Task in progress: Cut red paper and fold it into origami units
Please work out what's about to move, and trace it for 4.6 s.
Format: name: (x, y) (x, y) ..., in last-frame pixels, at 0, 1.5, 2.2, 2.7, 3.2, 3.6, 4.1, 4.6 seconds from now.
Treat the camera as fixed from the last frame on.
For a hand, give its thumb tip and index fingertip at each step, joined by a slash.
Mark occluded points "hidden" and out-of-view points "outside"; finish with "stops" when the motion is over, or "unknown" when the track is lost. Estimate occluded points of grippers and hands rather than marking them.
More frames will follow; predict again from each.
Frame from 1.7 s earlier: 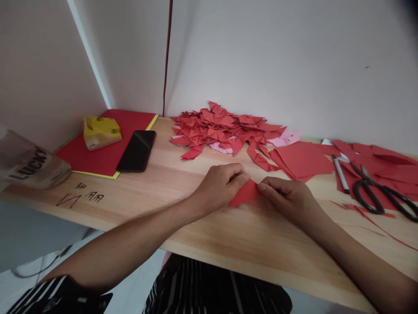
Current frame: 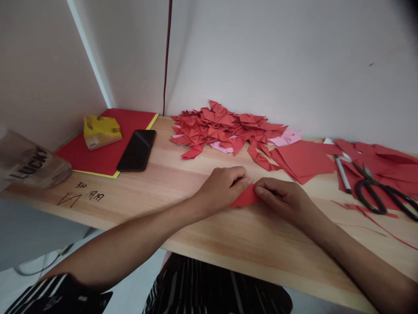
small folded red paper: (247, 196) (256, 194) (263, 187) (264, 185) (266, 183) (266, 182) (256, 192) (254, 195)
right hand: (255, 188)/(265, 201) (262, 182)/(264, 195) (268, 177)/(271, 192) (271, 174)/(274, 189) (273, 172)/(276, 187) (271, 172)/(276, 187) (260, 181)/(267, 197) (257, 184)/(260, 198)

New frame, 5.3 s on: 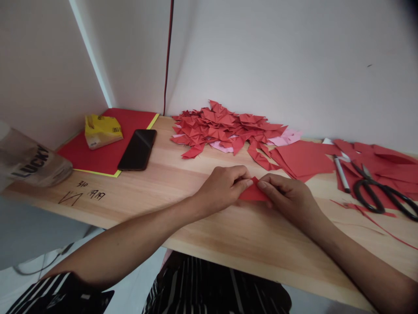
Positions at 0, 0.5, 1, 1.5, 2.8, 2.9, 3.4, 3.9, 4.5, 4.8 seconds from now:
small folded red paper: (253, 192) (253, 190) (253, 190) (253, 190) (254, 184) (254, 184) (252, 183) (256, 191) (252, 189) (247, 178)
left hand: (251, 182)/(249, 189) (252, 181)/(248, 188) (250, 181)/(248, 188) (252, 181)/(248, 188) (251, 176)/(247, 183) (251, 175)/(247, 182) (251, 171)/(245, 180) (254, 180)/(247, 189) (249, 186)/(239, 194) (240, 180)/(238, 187)
right hand: (258, 183)/(264, 199) (258, 182)/(269, 200) (259, 182)/(269, 200) (259, 181)/(270, 199) (268, 177)/(275, 201) (269, 177)/(274, 200) (264, 178)/(263, 189) (259, 184)/(252, 176) (255, 180)/(254, 183) (262, 176)/(255, 172)

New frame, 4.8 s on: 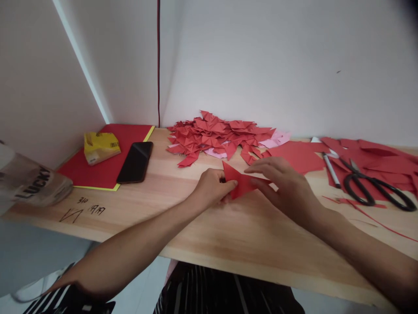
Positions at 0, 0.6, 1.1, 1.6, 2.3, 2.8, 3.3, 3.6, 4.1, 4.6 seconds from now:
small folded red paper: (240, 182) (231, 176) stops
left hand: (235, 184)/(233, 191) (230, 180)/(233, 187) (230, 189)/(229, 192) (230, 179)/(223, 184) (231, 183)/(222, 186) (228, 184)/(231, 186) (228, 183)/(231, 185) (229, 188)/(233, 185) (230, 188)/(233, 185) (225, 190)/(229, 185)
right hand: (253, 179)/(247, 176) (245, 184)/(237, 186) (245, 185)/(238, 187) (241, 178)/(248, 185) (241, 177)/(249, 185) (242, 176)/(249, 184) (242, 175)/(249, 184) (245, 175)/(246, 181) (250, 191)/(237, 184) (251, 189)/(239, 189)

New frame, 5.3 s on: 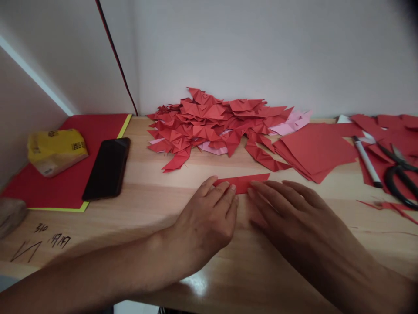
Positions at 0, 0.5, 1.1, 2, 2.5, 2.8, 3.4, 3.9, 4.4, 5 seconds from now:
left hand: (232, 209)/(239, 199) (230, 210)/(239, 199) (230, 210)/(235, 201) (230, 212)/(235, 201) (225, 204)/(230, 202) (231, 199)/(229, 193) (231, 192)/(230, 194) (230, 196)/(229, 198) (227, 200)/(231, 200) (228, 203)/(232, 202)
right hand: (262, 213)/(250, 198) (255, 223)/(246, 199) (255, 224)/(238, 203) (254, 219)/(236, 201) (254, 194)/(248, 183) (250, 191)/(249, 179) (250, 190)/(250, 195) (247, 198)/(244, 200) (247, 192)/(250, 200) (245, 193)/(253, 197)

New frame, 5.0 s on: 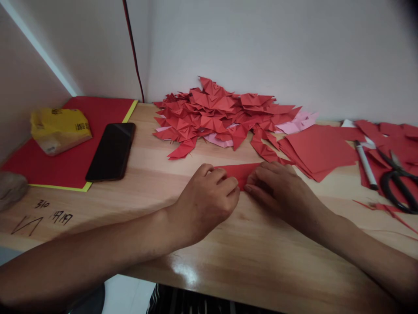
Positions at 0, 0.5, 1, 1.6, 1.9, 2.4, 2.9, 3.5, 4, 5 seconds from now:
small folded red paper: (240, 174) (240, 174) (242, 174) (242, 174) (242, 173) (243, 175) (243, 172) (245, 185) (245, 184) (243, 188)
left hand: (231, 193)/(234, 193) (233, 197)/(235, 196) (233, 198)/(235, 196) (233, 198)/(237, 195) (233, 198)/(235, 195) (231, 190)/(231, 195) (234, 184)/(233, 185) (240, 194)/(240, 191) (236, 187)/(239, 185) (234, 201)/(238, 204)
right hand: (248, 185)/(254, 190) (253, 183)/(251, 185) (261, 209)/(246, 196) (261, 207)/(250, 196) (258, 211)/(246, 192) (260, 192)/(251, 193) (257, 182)/(250, 184) (255, 184)/(256, 191) (257, 180)/(259, 187) (250, 177)/(259, 185)

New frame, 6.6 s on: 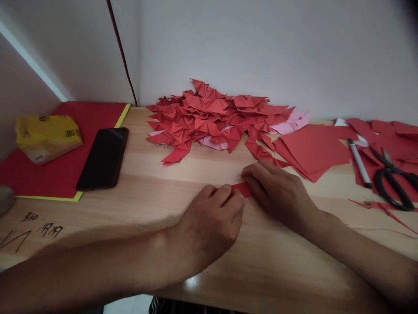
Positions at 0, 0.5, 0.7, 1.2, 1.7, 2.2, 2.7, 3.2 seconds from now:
small folded red paper: (240, 189) (242, 187) (243, 187) (242, 189) (240, 191) (237, 192) (232, 197) (229, 196)
left hand: (238, 211)/(242, 203) (234, 210)/(241, 196) (234, 211)/(241, 196) (235, 210)/(241, 196) (232, 208)/(234, 199) (223, 195)/(226, 185) (229, 195)/(234, 176) (230, 194)/(228, 175)
right hand: (251, 176)/(247, 179) (249, 229)/(238, 193) (248, 228)/(245, 194) (252, 224)/(244, 189) (245, 223)/(244, 190) (254, 236)/(245, 208) (245, 254)/(225, 227) (248, 215)/(240, 193)

